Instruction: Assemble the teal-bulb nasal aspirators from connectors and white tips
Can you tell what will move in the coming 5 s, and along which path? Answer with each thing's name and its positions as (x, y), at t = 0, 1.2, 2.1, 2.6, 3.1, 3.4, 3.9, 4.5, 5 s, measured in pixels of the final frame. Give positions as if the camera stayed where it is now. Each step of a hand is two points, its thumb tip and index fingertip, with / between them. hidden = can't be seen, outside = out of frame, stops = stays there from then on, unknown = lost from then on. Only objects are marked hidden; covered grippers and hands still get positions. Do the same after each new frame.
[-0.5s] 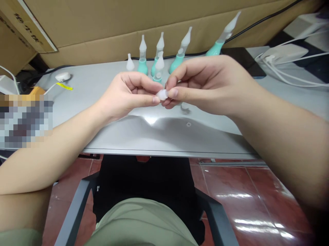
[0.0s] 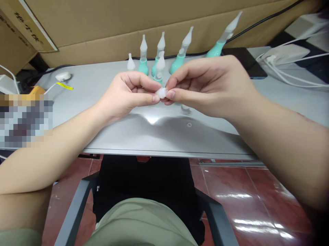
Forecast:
white silicone tip: (161, 93) (159, 97) (161, 96) (162, 97) (162, 99) (162, 100) (162, 95) (157, 101) (153, 108)
clear plastic connector: (186, 108) (186, 108) (186, 108) (186, 108) (186, 108) (186, 108) (186, 108) (186, 108) (187, 101)
left hand: (169, 105)/(156, 90) (164, 104)/(152, 93) (166, 107)/(155, 92) (167, 108)/(157, 92) (171, 110)/(157, 96) (167, 111)/(155, 97) (172, 100)/(160, 92) (154, 106)/(166, 101) (148, 110)/(162, 108)
right hand: (156, 95)/(168, 95) (153, 98)/(165, 95) (154, 98)/(169, 96) (150, 99)/(168, 95) (154, 102)/(171, 92) (151, 102)/(170, 95) (150, 98)/(171, 93) (191, 105)/(187, 98) (188, 104)/(184, 102)

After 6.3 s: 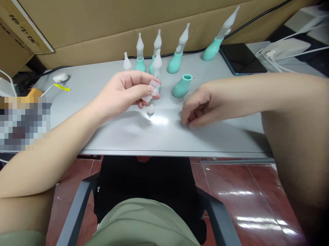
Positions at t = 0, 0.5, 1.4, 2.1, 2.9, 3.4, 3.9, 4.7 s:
clear plastic connector: (151, 91) (152, 94) (150, 96) (152, 97) (157, 96) (158, 96) (154, 97) (158, 96)
left hand: (155, 91)/(157, 89) (159, 90)/(160, 87) (174, 88)/(163, 90) (179, 92)/(163, 89) (181, 91)/(163, 90) (179, 92)/(164, 89) (178, 94)/(161, 92) (176, 90)/(162, 86)
right hand: (187, 124)/(186, 125) (190, 121)/(187, 125) (148, 96)/(166, 93) (148, 98)/(167, 90) (149, 97)/(169, 90) (152, 96)/(169, 91) (149, 103)/(167, 92) (155, 98)/(169, 89)

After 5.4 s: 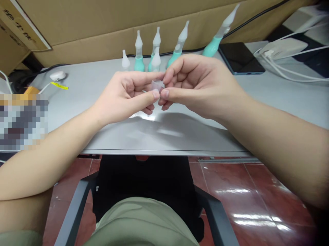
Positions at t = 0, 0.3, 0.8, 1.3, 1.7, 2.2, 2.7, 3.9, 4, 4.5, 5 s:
clear plastic connector: (157, 89) (158, 91) (160, 94) (163, 94) (157, 93) (162, 99) (180, 74) (161, 51) (159, 49) (167, 49) (165, 62)
teal bulb: hidden hidden hidden hidden (177, 88) (177, 88) (177, 88) (159, 89) (157, 89) (152, 82) (144, 82)
left hand: (170, 95)/(165, 85) (180, 99)/(160, 97) (180, 104)/(165, 104) (183, 104)/(165, 105) (167, 104)/(160, 87) (162, 114)/(164, 89) (158, 113)/(162, 83) (159, 84)/(148, 79) (159, 82)/(149, 78) (158, 92)/(153, 84) (138, 91)/(140, 84)
right hand: (147, 98)/(166, 83) (146, 98)/(150, 83) (149, 100)/(153, 87) (150, 106)/(157, 94) (177, 70)/(177, 58) (154, 112)/(159, 97) (160, 92)/(172, 71) unknown

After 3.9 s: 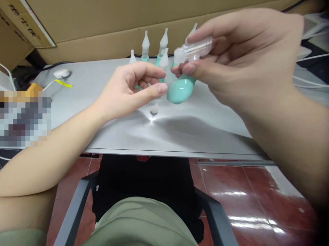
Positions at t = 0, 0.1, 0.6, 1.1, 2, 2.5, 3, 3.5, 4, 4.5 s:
clear plastic connector: (190, 51) (188, 49) (195, 49) (188, 62) (175, 80) stops
teal bulb: (178, 90) (176, 90) (167, 83) (158, 82) (149, 84) stops
left hand: (181, 84)/(163, 79) (183, 83)/(165, 78) (176, 93)/(167, 85) (152, 92)/(154, 84) (172, 81)/(156, 89) (176, 81)/(156, 89) (182, 84)/(158, 88) (175, 83)/(156, 86) (164, 86)/(158, 85) (167, 87)/(160, 86)

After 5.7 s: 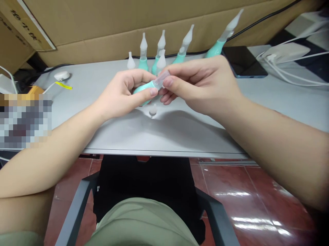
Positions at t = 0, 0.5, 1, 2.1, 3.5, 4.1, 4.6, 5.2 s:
white silicone tip: (153, 110) (153, 110) (156, 107) (171, 81) (169, 85) (167, 72) (199, 43) (197, 51)
clear plastic connector: (161, 80) (154, 70) (153, 80) (162, 87) (158, 92) (156, 84) (189, 62) (189, 67)
small translucent ring valve: hidden hidden hidden (157, 89) (156, 92) (155, 83) (189, 62) hidden
teal bulb: (144, 92) (141, 91) (139, 93) (145, 106) (146, 107) (144, 95) (180, 78) (182, 82)
teal bulb with clear connector: hidden hidden hidden (134, 74) (134, 74) (134, 74) (134, 74) (135, 83)
left hand: (171, 95)/(156, 90) (152, 77)/(155, 75) (172, 85)/(150, 91) (174, 91)/(157, 102) (166, 100)/(158, 108) (171, 92)/(162, 97) (151, 47)/(130, 56) (137, 79)/(133, 69)
right hand: (150, 79)/(160, 89) (152, 98)/(157, 96) (160, 110)/(158, 110) (158, 80)/(169, 75) (157, 87)/(164, 89) (148, 85)/(160, 83) (186, 59)/(191, 43) (197, 69)/(193, 35)

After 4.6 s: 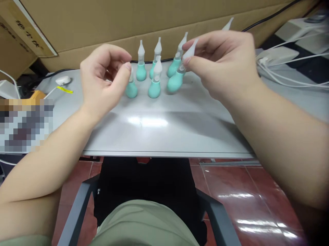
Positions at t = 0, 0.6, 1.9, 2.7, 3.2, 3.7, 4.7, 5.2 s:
white silicone tip: (190, 52) (190, 58) (191, 62) stops
clear plastic connector: (182, 68) (183, 72) hidden hidden hidden (183, 75) hidden hidden
small translucent ring valve: (181, 68) hidden hidden hidden hidden (184, 74) hidden hidden
teal bulb with clear connector: (132, 88) (133, 88) (149, 108) (143, 109) (141, 109) (137, 100) (147, 100) (148, 101)
white silicone tip: (130, 68) (130, 68) (169, 88) (162, 94) (161, 95) (158, 115) (158, 122) (158, 122)
left hand: (145, 58)/(127, 64) (135, 84)/(131, 74) (166, 114)/(165, 109) (153, 108)/(157, 112) (155, 106)/(143, 112) (149, 95)/(141, 102) (161, 108)/(151, 107) (158, 109)/(154, 110)
right hand: (179, 65)/(182, 51) (191, 73)/(185, 44) (153, 93)/(164, 90) (152, 90)/(153, 98) (150, 86)/(152, 97) (150, 120)/(151, 117) (147, 109)/(153, 99) (149, 105)/(155, 100)

